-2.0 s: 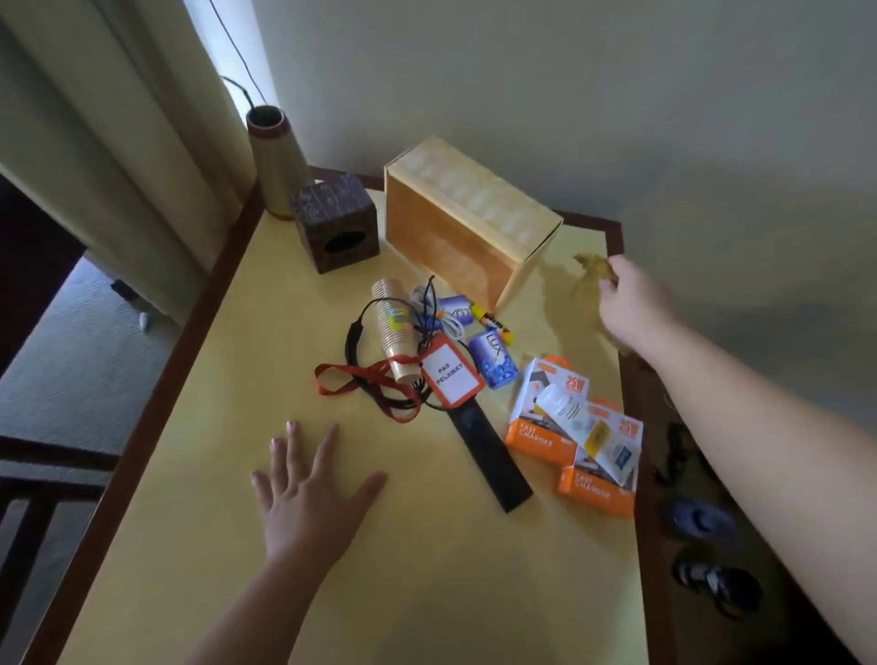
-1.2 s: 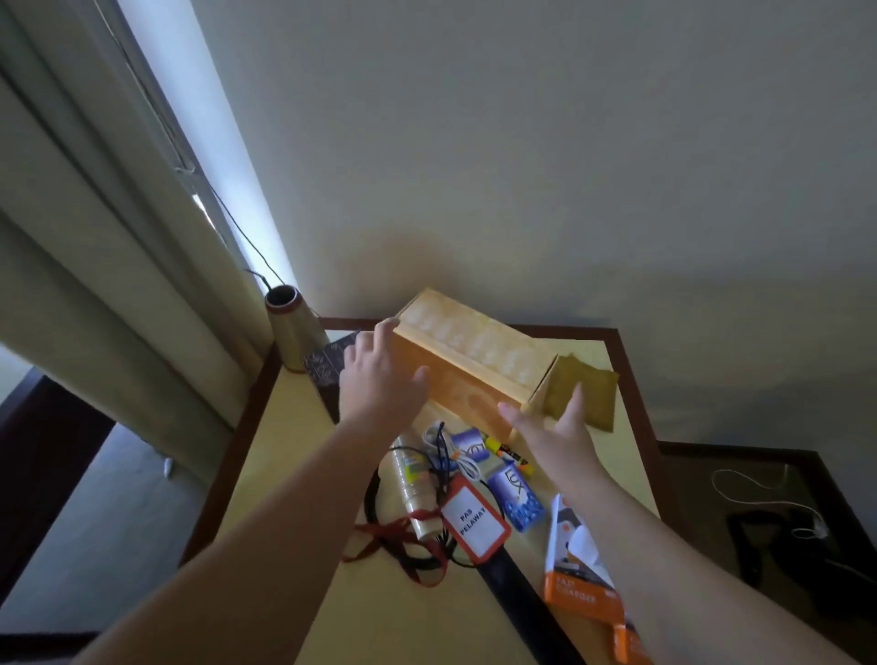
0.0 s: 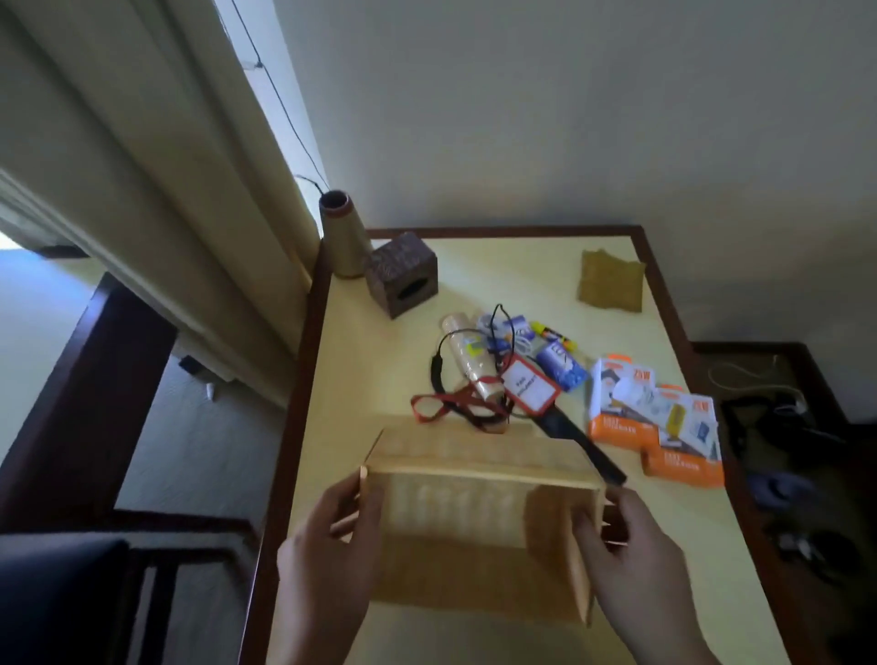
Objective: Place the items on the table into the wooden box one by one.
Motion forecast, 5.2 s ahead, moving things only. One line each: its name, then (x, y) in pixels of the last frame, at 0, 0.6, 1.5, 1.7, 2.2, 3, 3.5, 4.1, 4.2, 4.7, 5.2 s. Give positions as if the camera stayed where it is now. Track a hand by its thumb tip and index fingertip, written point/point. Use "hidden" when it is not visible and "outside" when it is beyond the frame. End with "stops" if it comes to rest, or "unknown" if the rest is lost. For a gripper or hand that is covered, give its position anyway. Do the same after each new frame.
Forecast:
open wooden box: (480, 521) (462, 545) (468, 551) stops
white cream tube: (665, 413) (665, 413) (643, 405) (600, 458) (491, 584) (509, 531) (520, 514) (527, 546) stops
orange and white charger box: (622, 403) (622, 403) (622, 403) (622, 403) (622, 403) (622, 403) (622, 403) (622, 403) (622, 403) (622, 403) (608, 389)
left hand: (378, 483)/(372, 471) (375, 517)/(364, 492) stops
right hand: (572, 512)/(583, 494) (560, 516)/(566, 506) (644, 432)/(660, 406) (585, 475)/(606, 449) (537, 565)/(497, 562) (539, 580)/(535, 586) (537, 575)/(529, 556) (594, 403)/(650, 385) (584, 405)/(645, 385) (588, 408)/(637, 390) (587, 372)/(644, 335)

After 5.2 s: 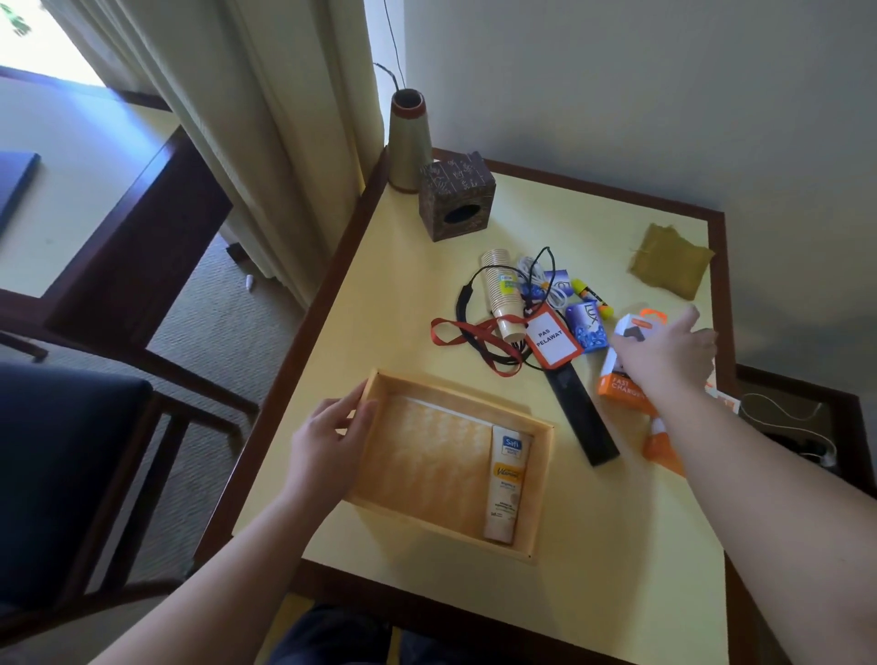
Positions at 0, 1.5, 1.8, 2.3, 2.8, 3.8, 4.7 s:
orange and white charger box: (632, 359) (390, 450) (400, 458) stops
orange and white charger box: (681, 436) (681, 436) (681, 436) (690, 423) (487, 441) (451, 466) (451, 477)
left hand: (370, 400)/(367, 378) (365, 394)/(368, 377) (370, 396)/(367, 375) (375, 393)/(364, 372) (412, 387)/(421, 371) (404, 391)/(419, 370) (400, 400)/(418, 375)
right hand: (616, 337)/(689, 315) (389, 448)/(411, 389) (585, 388)/(589, 378) (659, 426)/(726, 413) (441, 479)/(512, 405) (424, 483)/(466, 413) (415, 462)/(421, 402)

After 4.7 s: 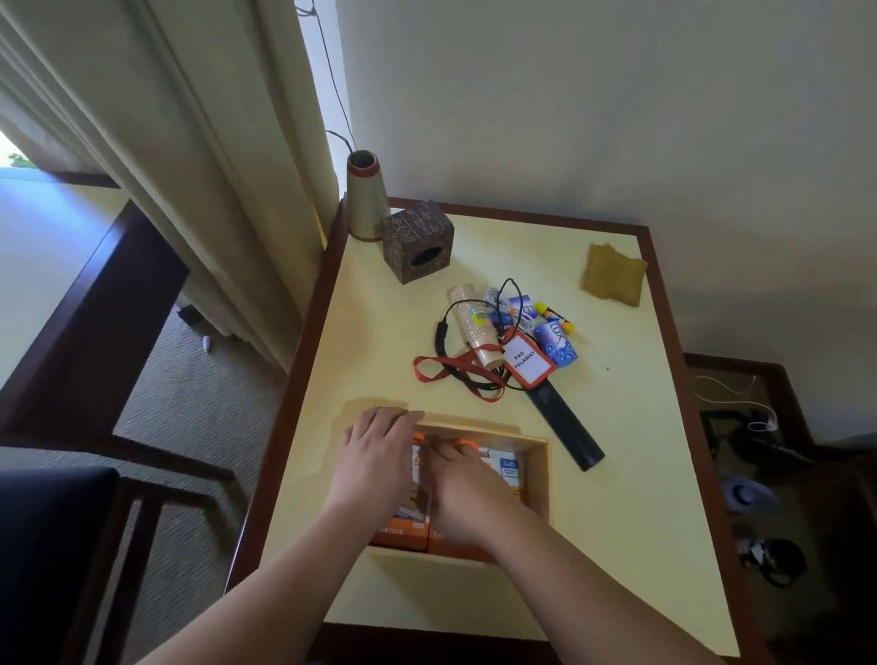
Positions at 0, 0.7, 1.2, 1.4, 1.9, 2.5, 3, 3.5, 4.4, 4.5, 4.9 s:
long flat black case: (565, 424) (565, 424) (558, 416) (576, 431) (487, 443) (443, 446) (444, 440) (441, 441) (458, 446) stops
left hand: (402, 442)/(415, 415) (420, 439)/(420, 414) (417, 437)/(420, 414) (414, 439)/(420, 416) (395, 430)/(400, 409) (429, 451)/(415, 423) (412, 455)/(414, 451) (407, 467)/(417, 448) (415, 435)/(413, 411) stops
right hand: (425, 499)/(421, 440) (581, 415)/(576, 401) (569, 451)/(577, 425) (576, 445)/(584, 443) (517, 477)/(499, 443) (461, 465)/(457, 427) (463, 488)/(459, 430) (464, 483)/(457, 435) (516, 379)/(541, 373) (514, 380)/(543, 371) (534, 379)/(544, 379)

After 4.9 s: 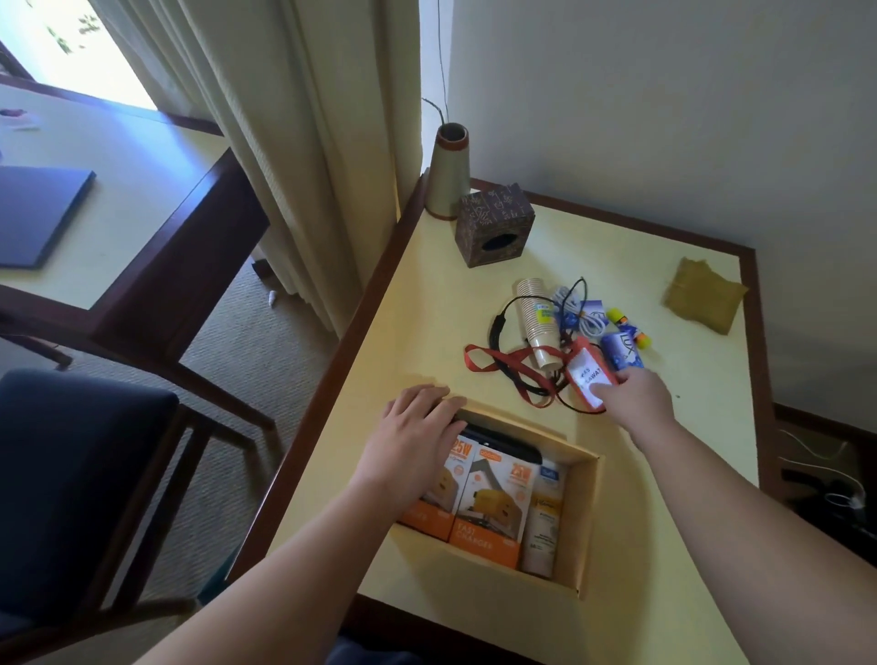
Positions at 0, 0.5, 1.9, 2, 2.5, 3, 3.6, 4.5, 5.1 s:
red visitor badge with lanyard: (591, 376) (722, 324) outside outside outside outside outside outside outside
black multi-head cable: (529, 350) (529, 350) (529, 350) (529, 350) (568, 364) (560, 372) (572, 384) stops
left hand: (457, 421)/(459, 399) (468, 426)/(464, 393) (566, 291)/(539, 333) (561, 299)/(528, 348) (582, 364)/(568, 382) (579, 415)/(560, 412) outside/(823, 74) outside unknown
right hand: (593, 390)/(604, 393) (756, 293)/(749, 315) outside outside outside outside outside outside outside

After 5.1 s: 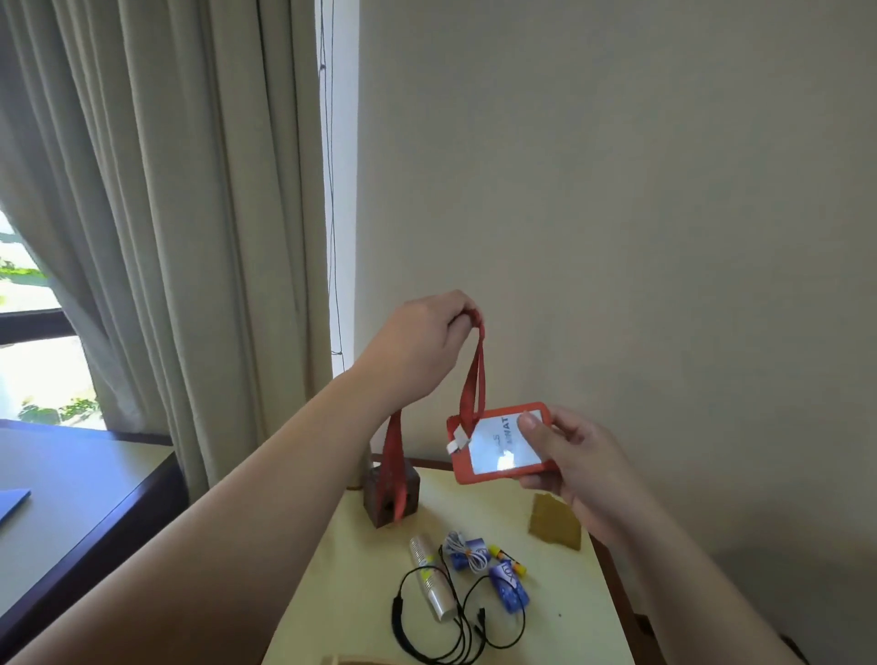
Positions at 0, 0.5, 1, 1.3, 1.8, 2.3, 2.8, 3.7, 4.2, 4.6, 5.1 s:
red visitor badge with lanyard: (503, 443) (533, 395) (533, 359) (503, 425) (472, 463) (467, 487) (369, 649) outside outside stops
wrapped stack of paper cups: (432, 577) (432, 577) (432, 577) (432, 577) (432, 577) (432, 577) (432, 577) (432, 577) (427, 562) (430, 561) (464, 613)
left hand: (462, 313)/(477, 320) (474, 409)/(468, 444) (490, 470)/(480, 504) (483, 397)/(448, 432) (433, 449)/(409, 463) (430, 541)/(432, 571) (379, 581)/(349, 592) outside outside outside outside
right hand: (522, 417)/(512, 421) (564, 374)/(551, 370) (558, 347)/(555, 345) (517, 405)/(508, 410) (493, 441)/(473, 442) (486, 472)/(478, 477) (381, 611)/(368, 614) outside (424, 608)/(440, 583) (432, 595)/(450, 576) (475, 615)/(479, 590)

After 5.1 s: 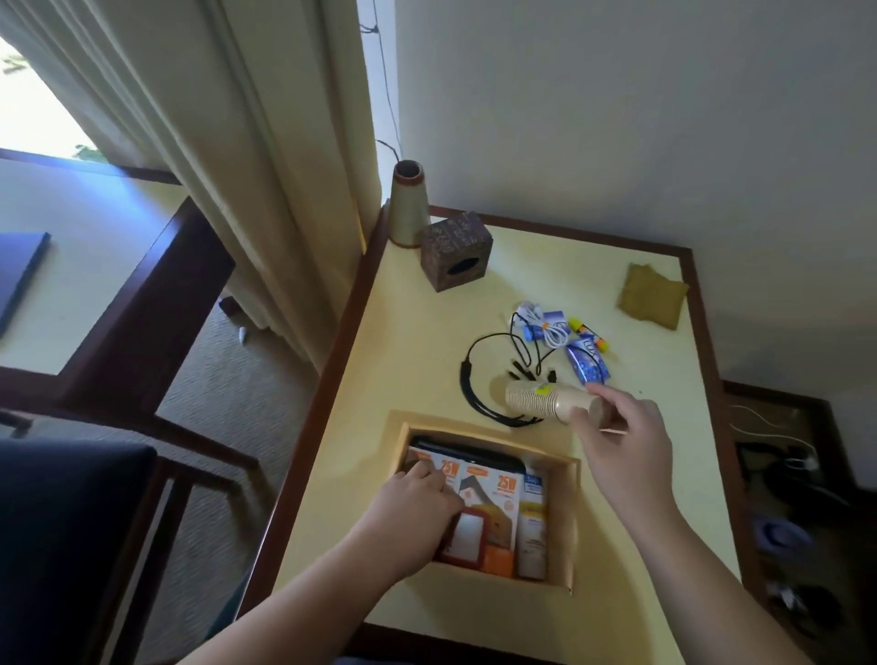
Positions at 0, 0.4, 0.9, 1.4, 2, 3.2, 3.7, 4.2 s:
wrapped stack of paper cups: (555, 403) (500, 473) (465, 481) (470, 475) stops
blue Lux soap bar: (586, 361) (586, 361) (586, 361) (586, 361) (587, 360) (589, 409) (588, 428) (613, 462)
left hand: (453, 525)/(468, 487) (433, 537)/(440, 514) (423, 493)/(438, 461) (424, 490)/(436, 459) (470, 453)/(449, 411) stops
right hand: (574, 412)/(582, 386) (549, 497)/(549, 466) (504, 494)/(499, 460) (536, 474)/(532, 465) (601, 383)/(599, 372) (587, 423)/(604, 425) (597, 438)/(614, 436) (612, 456)/(635, 449)

